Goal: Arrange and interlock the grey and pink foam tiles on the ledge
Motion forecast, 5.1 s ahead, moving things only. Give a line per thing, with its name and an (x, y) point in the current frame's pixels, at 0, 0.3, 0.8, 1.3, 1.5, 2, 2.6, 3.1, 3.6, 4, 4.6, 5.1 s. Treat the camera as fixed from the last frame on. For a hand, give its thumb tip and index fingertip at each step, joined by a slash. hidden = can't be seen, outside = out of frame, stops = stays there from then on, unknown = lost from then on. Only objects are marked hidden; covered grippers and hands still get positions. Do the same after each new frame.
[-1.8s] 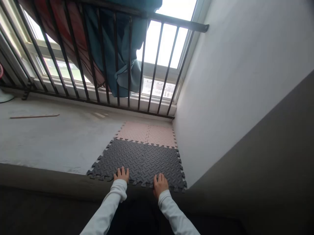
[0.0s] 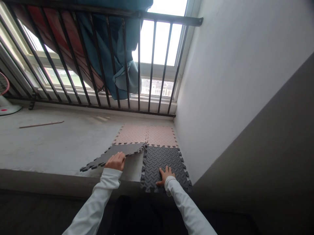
grey foam tile: (116, 155) (116, 144) (102, 141) (57, 126) (93, 113) (129, 133) (131, 134) (130, 127) (110, 140) (86, 155) (82, 161) (87, 157)
pink foam tile: (132, 134) (132, 134) (132, 134) (132, 134) (132, 134) hidden hidden (126, 132) (122, 118) (111, 149) hidden hidden
left hand: (124, 157)/(125, 155) (117, 142)/(118, 141) (86, 139)/(84, 139) (36, 135)/(36, 132) (85, 123)/(82, 123) (134, 144)/(135, 141) (140, 146)/(138, 144) (138, 132)/(136, 131) (101, 114)/(96, 115) (86, 173)/(85, 171) (77, 186)/(78, 184) (78, 185)/(79, 184)

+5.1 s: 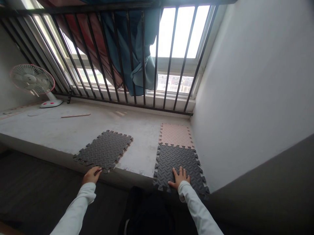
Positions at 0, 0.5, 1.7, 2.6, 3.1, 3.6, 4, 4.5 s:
pink foam tile: (176, 135) (176, 135) (176, 135) (179, 130) (171, 118) (138, 134) (104, 151) (103, 151)
left hand: (100, 170)/(101, 170) (101, 170)/(101, 170) (153, 147)/(155, 143) (163, 132)/(167, 131) (156, 106)/(157, 104) unknown

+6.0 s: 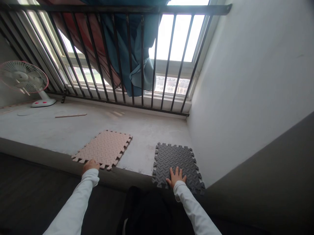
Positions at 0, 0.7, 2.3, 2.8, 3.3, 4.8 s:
grey foam tile: (177, 166) (177, 166) (130, 138) (108, 154) (108, 152) (102, 149)
left hand: (98, 163)/(95, 164) (130, 172)/(133, 167) (101, 142)/(100, 139) (82, 160)/(81, 156) (111, 171)/(112, 167) (103, 167)/(104, 164)

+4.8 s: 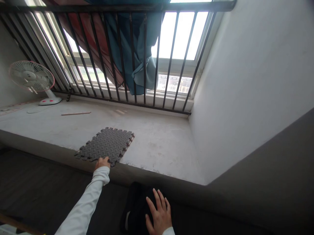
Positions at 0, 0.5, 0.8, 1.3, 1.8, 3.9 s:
grey foam tile: (106, 145) (108, 147) (139, 148) (175, 157) (176, 157) (182, 159)
left hand: (108, 162)/(108, 160) (112, 161)/(113, 157) (144, 159)/(143, 158) (159, 167)/(155, 159) (154, 167)/(151, 160) (161, 171)/(160, 165)
right hand: (148, 215)/(146, 198) (147, 218)/(145, 199) (146, 220)/(145, 199) (150, 224)/(149, 200) (147, 221)/(146, 200) (170, 205)/(172, 194)

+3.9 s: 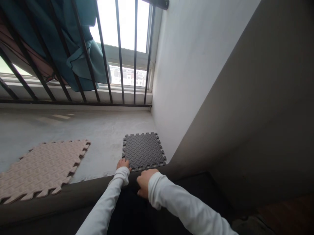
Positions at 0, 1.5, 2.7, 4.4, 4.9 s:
pink foam tile: (45, 168) (37, 165) (105, 155) (94, 156) (95, 155)
left hand: (130, 168)/(128, 163) (70, 177)/(63, 176) (134, 161)/(135, 158) (119, 168)/(123, 162) unknown
right hand: (138, 198)/(139, 187) (152, 171)/(153, 159) (153, 172)/(153, 159) (152, 174)/(153, 159) (152, 175)/(153, 159)

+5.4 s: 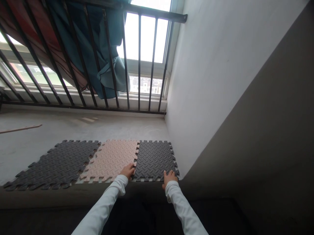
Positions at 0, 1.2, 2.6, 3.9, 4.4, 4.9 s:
grey foam tile: (58, 164) (58, 164) (58, 164) (58, 164) (73, 152) (145, 142)
grey foam tile: (155, 159) (153, 157) (153, 152) (154, 160) stops
left hand: (131, 174)/(135, 171) (135, 163)/(137, 158) (142, 148)/(140, 143) unknown
right hand: (163, 188)/(165, 170) (166, 170)/(166, 159) (164, 172)/(164, 158) (163, 170)/(163, 158) unknown

